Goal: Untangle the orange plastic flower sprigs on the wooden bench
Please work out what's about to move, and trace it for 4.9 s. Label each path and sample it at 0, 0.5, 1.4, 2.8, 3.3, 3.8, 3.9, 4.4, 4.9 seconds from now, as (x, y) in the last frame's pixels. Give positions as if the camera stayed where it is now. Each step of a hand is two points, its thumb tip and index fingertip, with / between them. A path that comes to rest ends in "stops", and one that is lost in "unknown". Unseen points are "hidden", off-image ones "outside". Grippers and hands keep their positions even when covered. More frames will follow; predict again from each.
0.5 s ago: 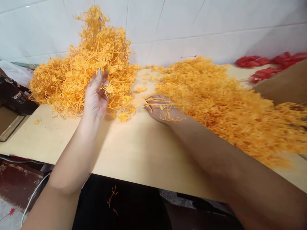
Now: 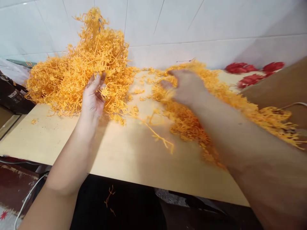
tangled bunch of orange plastic flower sprigs: (89, 72) (88, 72) (86, 74) (94, 72) (94, 74) (94, 74) stops
left hand: (99, 75)/(101, 72) (99, 76)/(102, 74) (84, 68)/(92, 66) (141, 103)/(139, 101) (140, 104)/(139, 109) (144, 110)/(135, 118) (148, 109)/(135, 117) (148, 113)/(135, 120) (144, 110)/(138, 119)
right hand: (158, 83)/(165, 76) (119, 122)/(115, 115) (95, 153)/(92, 146) (140, 101)/(138, 97) (147, 89)/(147, 96) (144, 96)/(145, 99) (142, 96)/(144, 99) (153, 94)/(155, 96) (146, 102)/(145, 99)

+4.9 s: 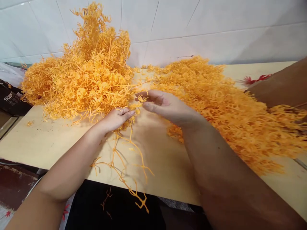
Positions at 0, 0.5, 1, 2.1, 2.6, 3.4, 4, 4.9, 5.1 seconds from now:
tangled bunch of orange plastic flower sprigs: (86, 75) (88, 74) (86, 76) (89, 76) (89, 74) (90, 74) (91, 76) stops
left hand: (138, 112)/(132, 120) (141, 113)/(130, 121) (140, 121)/(132, 128) (134, 107)/(131, 115) (132, 107)/(132, 117) (131, 107)/(128, 118) (137, 105)/(130, 117) (137, 106)/(126, 119) (137, 107)/(126, 118)
right hand: (139, 103)/(139, 99) (137, 95)/(141, 101) unknown

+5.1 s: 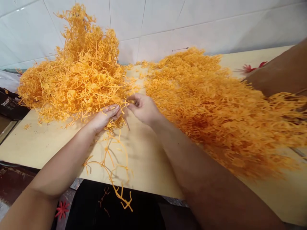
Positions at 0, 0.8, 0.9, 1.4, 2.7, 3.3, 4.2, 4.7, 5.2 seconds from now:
left hand: (124, 104)/(115, 117) (125, 111)/(127, 115) (126, 114)/(126, 118) (115, 96)/(116, 103) (116, 100)/(118, 105) (119, 101)/(120, 108) (116, 103)/(117, 102) (120, 105)/(122, 106) (119, 102)/(120, 108)
right hand: (124, 104)/(123, 103) (129, 100)/(132, 100) (139, 97)/(141, 98) (128, 107)/(126, 107) (115, 116)/(122, 120) (147, 103)/(143, 100) (113, 126)/(124, 133) (124, 131)/(139, 143) (126, 114)/(130, 121)

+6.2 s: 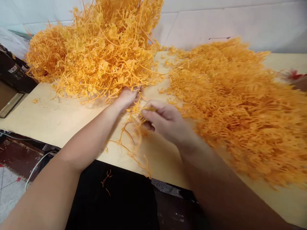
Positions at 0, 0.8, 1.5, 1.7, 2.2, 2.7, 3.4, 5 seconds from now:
tangled bunch of orange plastic flower sprigs: (103, 50) (98, 52) (97, 52) (99, 52) (99, 53) (95, 58) (95, 47) (92, 63)
left hand: (141, 86)/(141, 91) (139, 81)/(143, 84) (140, 79)/(143, 84) (140, 81)/(144, 87) (140, 81)/(145, 86) (139, 79)/(144, 84) (133, 80)/(134, 82) (108, 90)/(108, 89)
right hand: (142, 115)/(151, 121) (147, 117)/(143, 115) (134, 113)/(138, 114) (149, 107)/(154, 110) (191, 99)/(190, 86) (159, 120)/(155, 118) (181, 120)/(177, 114) (122, 127)/(123, 118)

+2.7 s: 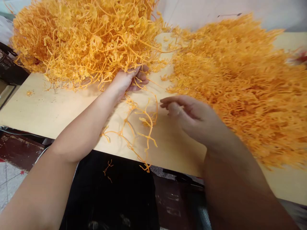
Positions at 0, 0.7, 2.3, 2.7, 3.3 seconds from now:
tangled bunch of orange plastic flower sprigs: (91, 37) (90, 22) (87, 44) (90, 43) (81, 30)
left hand: (141, 62)/(146, 68) (135, 63)/(136, 65) (107, 76)/(107, 75) (103, 76)/(102, 75) (69, 82)/(65, 83)
right hand: (163, 107)/(157, 106) (188, 105)/(183, 99) (125, 115)/(125, 106) (76, 153)/(79, 137) (142, 77)/(139, 81)

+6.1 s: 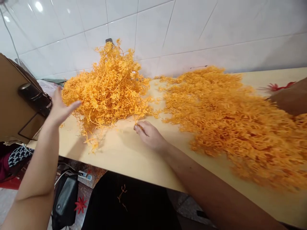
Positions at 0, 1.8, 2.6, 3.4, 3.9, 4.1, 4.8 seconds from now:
tangled bunch of orange plastic flower sprigs: (108, 88) (129, 85) (124, 86) (122, 85) stops
left hand: (84, 104)/(63, 86) (103, 90)/(96, 70) (162, 106)/(166, 107) (149, 108)/(150, 106) (150, 111)/(152, 109) (152, 111)/(154, 109) (152, 112)/(151, 110)
right hand: (134, 126)/(137, 132) (138, 125)/(145, 130) (153, 117)/(149, 119) (140, 131)/(144, 138) (154, 123)/(153, 119) (154, 121)/(152, 115) (143, 134)/(146, 142)

